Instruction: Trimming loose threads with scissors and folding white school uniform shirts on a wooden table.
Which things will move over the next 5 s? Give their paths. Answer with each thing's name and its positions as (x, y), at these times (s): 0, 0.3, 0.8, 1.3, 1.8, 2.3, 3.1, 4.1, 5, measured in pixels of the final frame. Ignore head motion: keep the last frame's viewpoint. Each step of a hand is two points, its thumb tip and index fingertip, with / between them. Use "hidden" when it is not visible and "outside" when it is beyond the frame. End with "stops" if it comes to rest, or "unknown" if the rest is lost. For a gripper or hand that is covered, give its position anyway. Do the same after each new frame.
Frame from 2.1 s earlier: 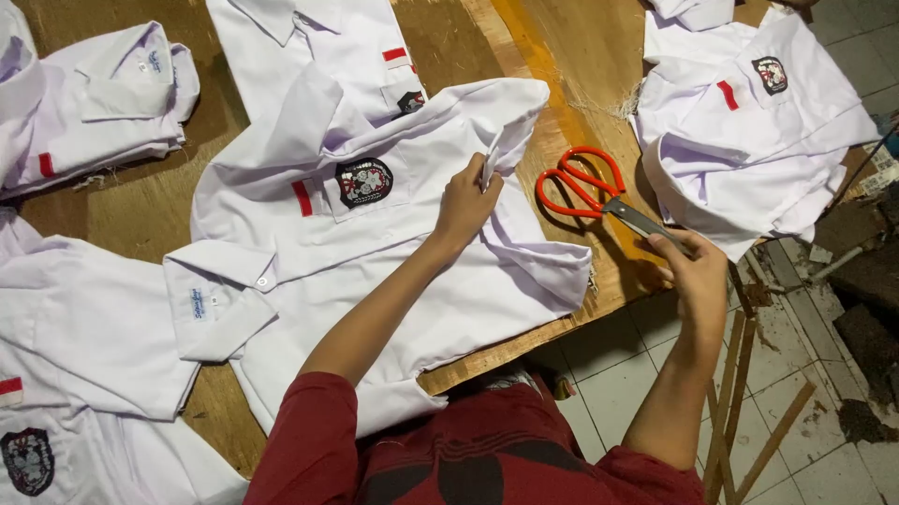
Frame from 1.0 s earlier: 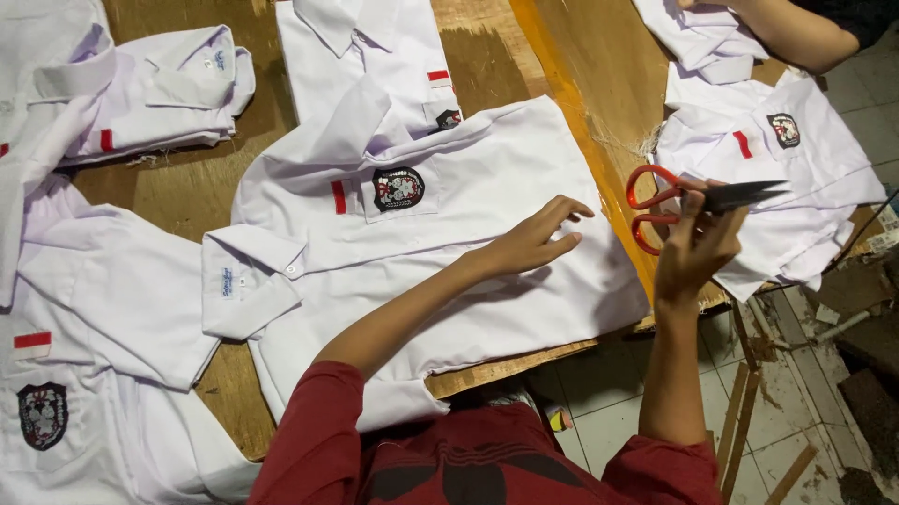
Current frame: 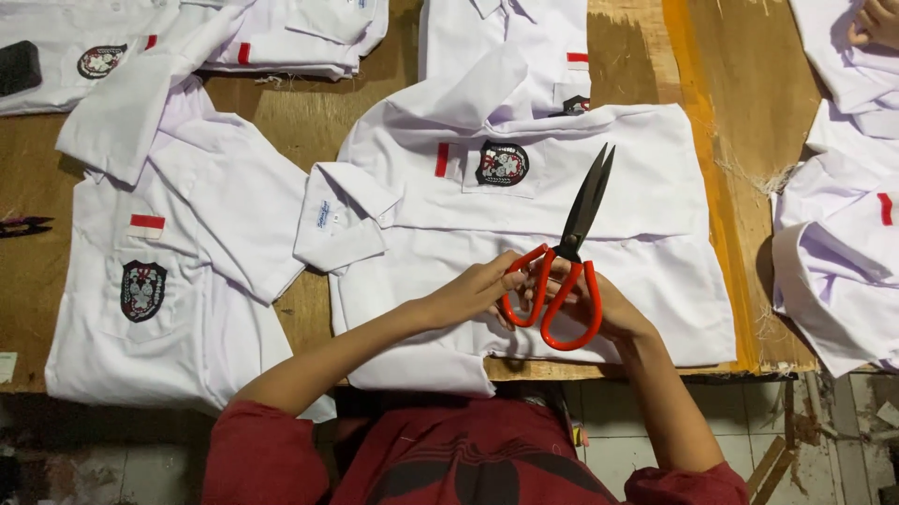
red-handled scissors: (566, 254) (587, 238) (601, 241) (588, 258) (579, 251) (570, 247) (608, 251) (730, 269) (725, 286)
left hand: (528, 272)/(534, 278) (518, 275)/(519, 269) (509, 216)/(507, 211) (513, 219)/(509, 216) (516, 218)/(506, 215) (506, 212)/(505, 212) (498, 180)/(499, 181) (574, 335)/(576, 315) (606, 292)/(599, 301)
right hand: (574, 273)/(536, 262) (593, 282)/(545, 256) (602, 270)/(619, 240) (596, 288)/(615, 258) (590, 283)/(610, 253) (579, 275)/(597, 249) (610, 279)/(629, 257) (719, 284)/(748, 281) (709, 302)/(737, 302)

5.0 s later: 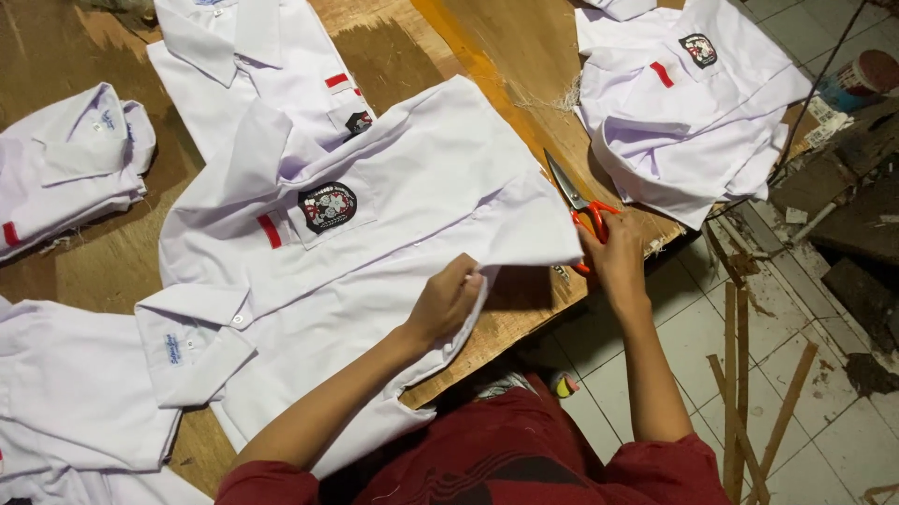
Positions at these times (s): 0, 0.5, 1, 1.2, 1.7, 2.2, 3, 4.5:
red-handled scissors: (582, 208) (542, 206) stops
left hand: (477, 275)/(480, 283) (513, 348)/(535, 312) (512, 342)/(531, 306) (499, 372)/(523, 335) (384, 329)/(394, 286) (391, 303)/(402, 261) (390, 297)/(395, 256) (389, 296)/(393, 257)
right hand: (575, 228)/(598, 216) (545, 242)/(566, 219) (557, 235)/(576, 220) (551, 220)/(561, 187) (421, 307)/(425, 302) (442, 238)/(428, 224) (427, 239)/(423, 233) (527, 164)/(538, 171)

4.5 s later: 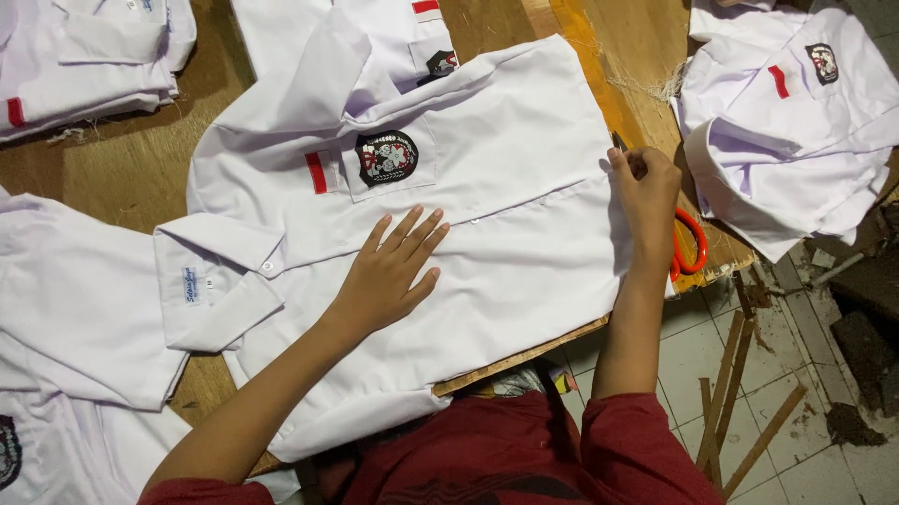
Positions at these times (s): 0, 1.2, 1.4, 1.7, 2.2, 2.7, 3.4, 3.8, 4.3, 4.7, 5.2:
left hand: (438, 269)/(449, 226) (436, 267)/(448, 225) (437, 266)/(449, 224) (437, 265)/(449, 223) (438, 265)/(449, 223) (438, 265)/(450, 223) (437, 266)/(449, 224) (437, 267)/(454, 232) (394, 245)/(399, 201) (339, 259)/(318, 211) (341, 257)/(336, 239)
right hand: (609, 153)/(619, 163) (627, 143)/(637, 136) (603, 160)/(628, 143) (597, 160)/(618, 153) (593, 152)/(609, 145) (592, 155)/(604, 142) (604, 169)/(620, 148) (618, 152)/(633, 137) (615, 180)/(636, 144) (614, 178)/(633, 146) (396, 256)/(379, 237)

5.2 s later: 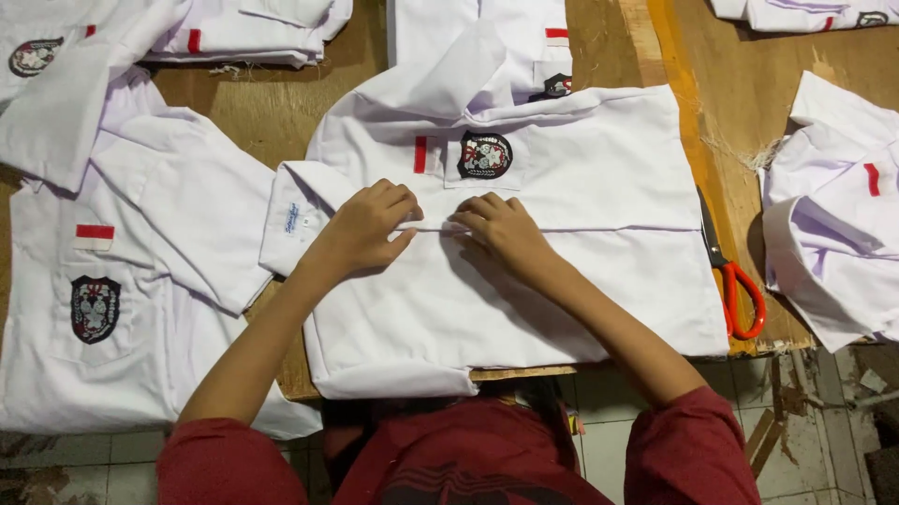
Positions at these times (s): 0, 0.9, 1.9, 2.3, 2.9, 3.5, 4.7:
left hand: (415, 232)/(415, 215) (410, 221)/(410, 214) (415, 225)/(412, 219) (415, 224)/(408, 217) (411, 225)/(403, 226) (413, 223)/(402, 228) (415, 216)/(408, 219)
right hand: (462, 244)/(452, 224) (426, 224)/(426, 218) (419, 227)/(428, 220) (421, 225)/(423, 218) (426, 224)/(425, 224) (429, 223)/(425, 221) (426, 220)/(434, 219)

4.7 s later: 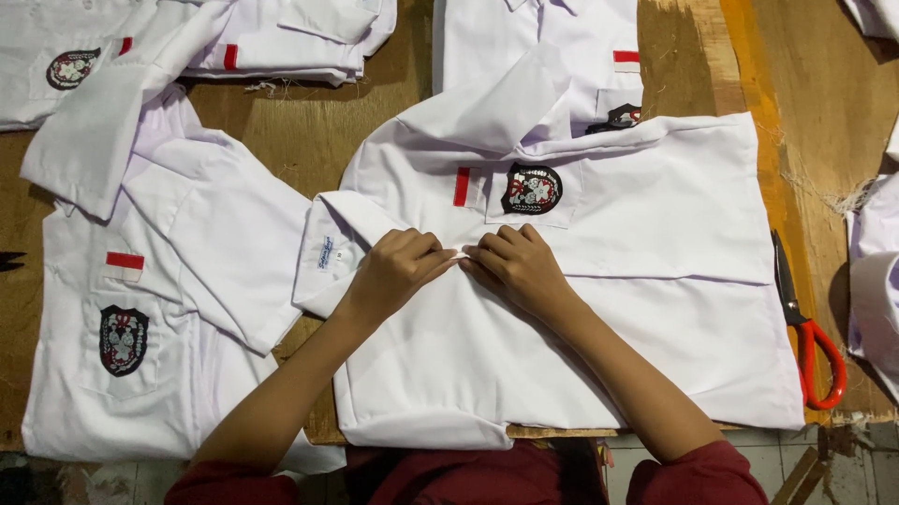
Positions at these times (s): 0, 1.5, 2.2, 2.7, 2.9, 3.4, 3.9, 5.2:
left hand: (453, 255)/(445, 258) (451, 255)/(451, 246) (451, 257)/(446, 259) (449, 258)/(444, 256) (451, 259)/(445, 256) (450, 258)/(445, 255) (427, 236)/(433, 197) (506, 256)/(515, 237)
right hand: (465, 259)/(472, 257) (466, 254)/(468, 254) (463, 260)/(469, 262) (458, 264)/(463, 263) (465, 263)/(465, 258) (475, 266)/(466, 258) (564, 289)/(550, 248) (533, 253)/(535, 252)

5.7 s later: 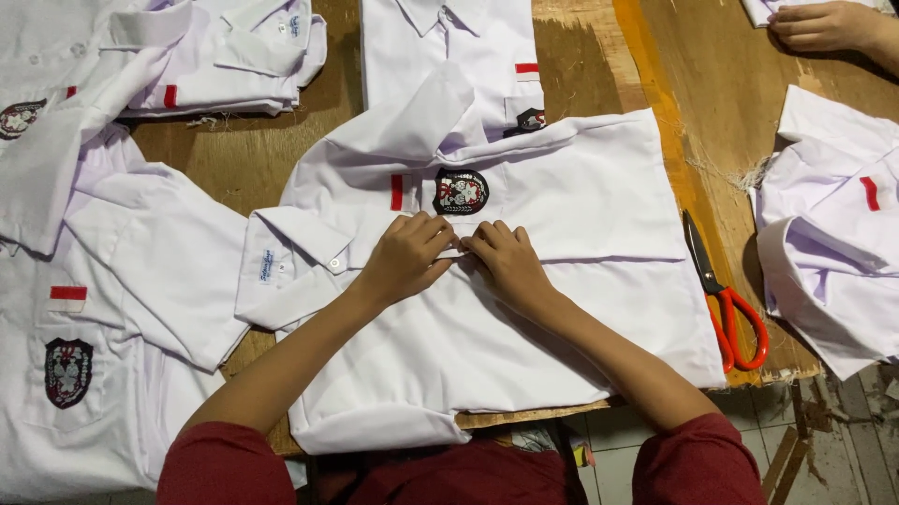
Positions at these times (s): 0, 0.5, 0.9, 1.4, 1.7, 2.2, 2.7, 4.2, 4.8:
left hand: (451, 255)/(453, 238) (452, 261)/(456, 242) (451, 262)/(454, 246) (449, 263)/(454, 250) (455, 262)/(456, 245) (460, 254)/(451, 249) (464, 257)/(450, 251) (461, 254)/(446, 258) (457, 250)/(444, 259)

